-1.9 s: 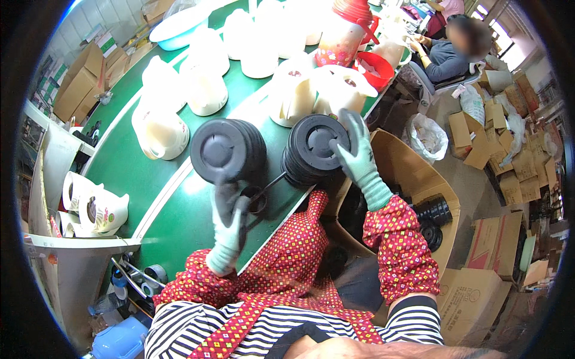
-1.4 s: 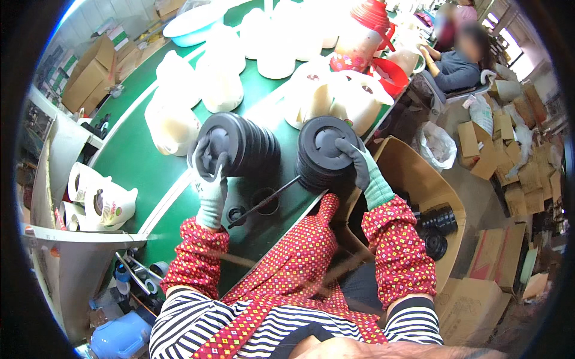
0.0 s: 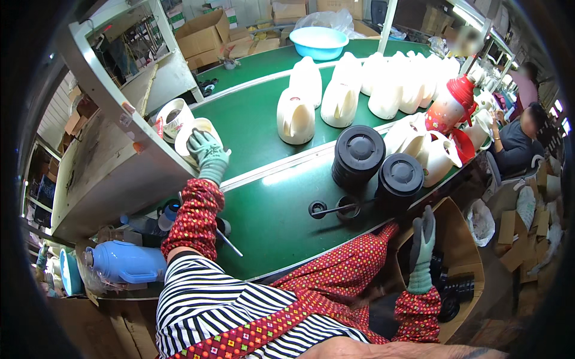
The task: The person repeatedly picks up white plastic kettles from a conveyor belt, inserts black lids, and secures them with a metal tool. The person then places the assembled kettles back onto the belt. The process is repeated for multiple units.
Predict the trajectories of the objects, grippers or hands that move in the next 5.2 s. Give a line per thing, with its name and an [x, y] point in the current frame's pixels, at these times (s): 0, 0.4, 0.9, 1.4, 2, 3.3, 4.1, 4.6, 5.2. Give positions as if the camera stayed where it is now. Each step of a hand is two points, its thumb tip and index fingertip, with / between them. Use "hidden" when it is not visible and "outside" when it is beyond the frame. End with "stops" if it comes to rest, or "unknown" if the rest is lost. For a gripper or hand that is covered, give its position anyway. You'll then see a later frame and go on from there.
white plastic kettle with floral print: [197, 140] [224, 138] [348, 303] [369, 284] [318, 222] [364, 275] [383, 290] [382, 300] [370, 294]
black round kettle lid: [402, 173] [402, 173] [402, 173] [402, 173] [402, 173] [399, 288] [412, 305] [415, 299] [398, 301]
left hand: [230, 151]/[203, 131] [235, 153]/[235, 133] [293, 293]/[328, 299] [332, 276]/[351, 233] [315, 234]/[325, 214] [352, 259]/[368, 252] [357, 261]/[370, 244] [351, 265]/[360, 236] [345, 251]/[351, 236]
right hand: [417, 221]/[426, 208] [371, 253]/[389, 229] [362, 287]/[364, 259] [410, 304]/[403, 283] [379, 196]/[401, 175] [377, 308]/[421, 267] [406, 319]/[431, 282] [410, 306]/[430, 279] [413, 291]/[412, 268]

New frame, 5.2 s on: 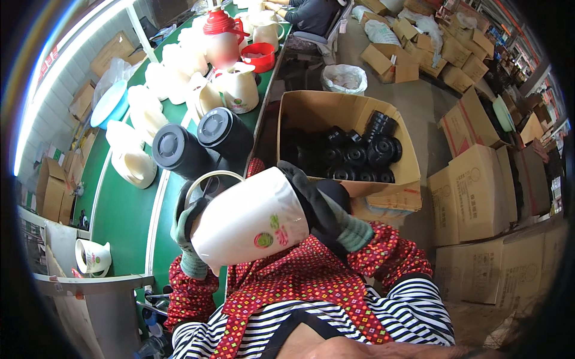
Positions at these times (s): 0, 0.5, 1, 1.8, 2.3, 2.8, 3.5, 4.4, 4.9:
white plastic kettle with floral print: [250, 220] [246, 237] [258, 218] [262, 223] [252, 216] [216, 233] [240, 231] [275, 208] [297, 219]
black round kettle lid: [302, 196] [295, 228] [309, 210] hidden hidden [254, 238] [275, 225] [287, 189] [291, 180]
left hand: [211, 215]/[207, 203] [236, 223]/[249, 219] [227, 209]/[224, 184] [260, 255]/[263, 221] [244, 244]/[241, 213] [199, 216]/[217, 202] [208, 214]/[229, 195] [280, 248]/[231, 197] [209, 209]/[195, 185]
right hand: [293, 179]/[278, 167] [307, 284]/[271, 226] [291, 198]/[280, 187] [287, 245]/[269, 223] [275, 237]/[265, 173] [280, 270]/[238, 215] [274, 259]/[249, 215] [298, 186]/[284, 183] [306, 174]/[300, 178]

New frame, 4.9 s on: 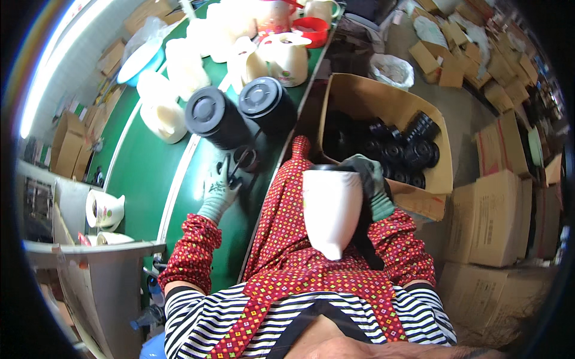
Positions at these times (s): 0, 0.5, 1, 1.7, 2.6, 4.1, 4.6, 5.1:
white plastic kettle with floral print: [332, 211] [327, 210] [305, 194] [291, 214] [282, 212] [330, 198] [340, 203] [322, 218]
black round kettle lid: [332, 168] [330, 175] hidden hidden hidden [399, 204] hidden hidden
left hand: [238, 183]/[226, 156] [245, 186]/[235, 160] [298, 232]/[274, 158] [287, 207]/[288, 175] [277, 249]/[248, 172] [303, 231]/[292, 200] [321, 250]/[301, 212] [325, 272]/[254, 185]
right hand: [350, 165]/[343, 168] [343, 184]/[343, 174] [324, 178]/[317, 165] [294, 213]/[303, 167] [299, 187]/[298, 158] [391, 183]/[373, 162] [396, 194]/[383, 163] [327, 213]/[323, 177]

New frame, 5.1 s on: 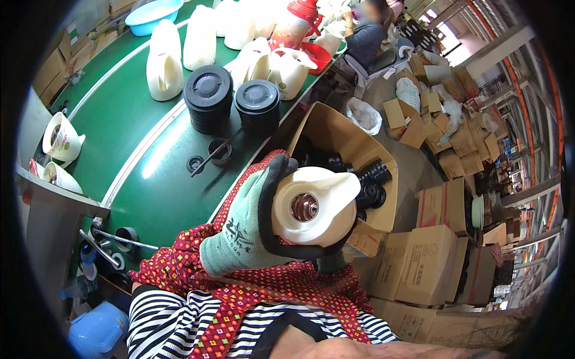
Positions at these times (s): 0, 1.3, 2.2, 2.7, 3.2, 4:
white plastic kettle with floral print: [314, 206] [289, 183] [298, 210] [318, 183] [310, 207] [306, 196]
black round kettle lid: hidden [341, 183] [301, 184] [315, 171] [314, 199] [299, 180]
metal socket tool with rod handle: [219, 151] hidden [218, 163] [313, 142] [326, 162] [303, 171]
left hand: [308, 257]/[280, 156] [251, 190]/[227, 150] [203, 176]/[204, 163] [295, 155]/[301, 141] [328, 165]/[334, 169] [287, 156]/[294, 153]
right hand: [314, 206]/[313, 176] [334, 194]/[336, 169] [310, 191]/[308, 187] [310, 147]/[304, 134] [310, 167]/[300, 160] [311, 192]/[321, 161]

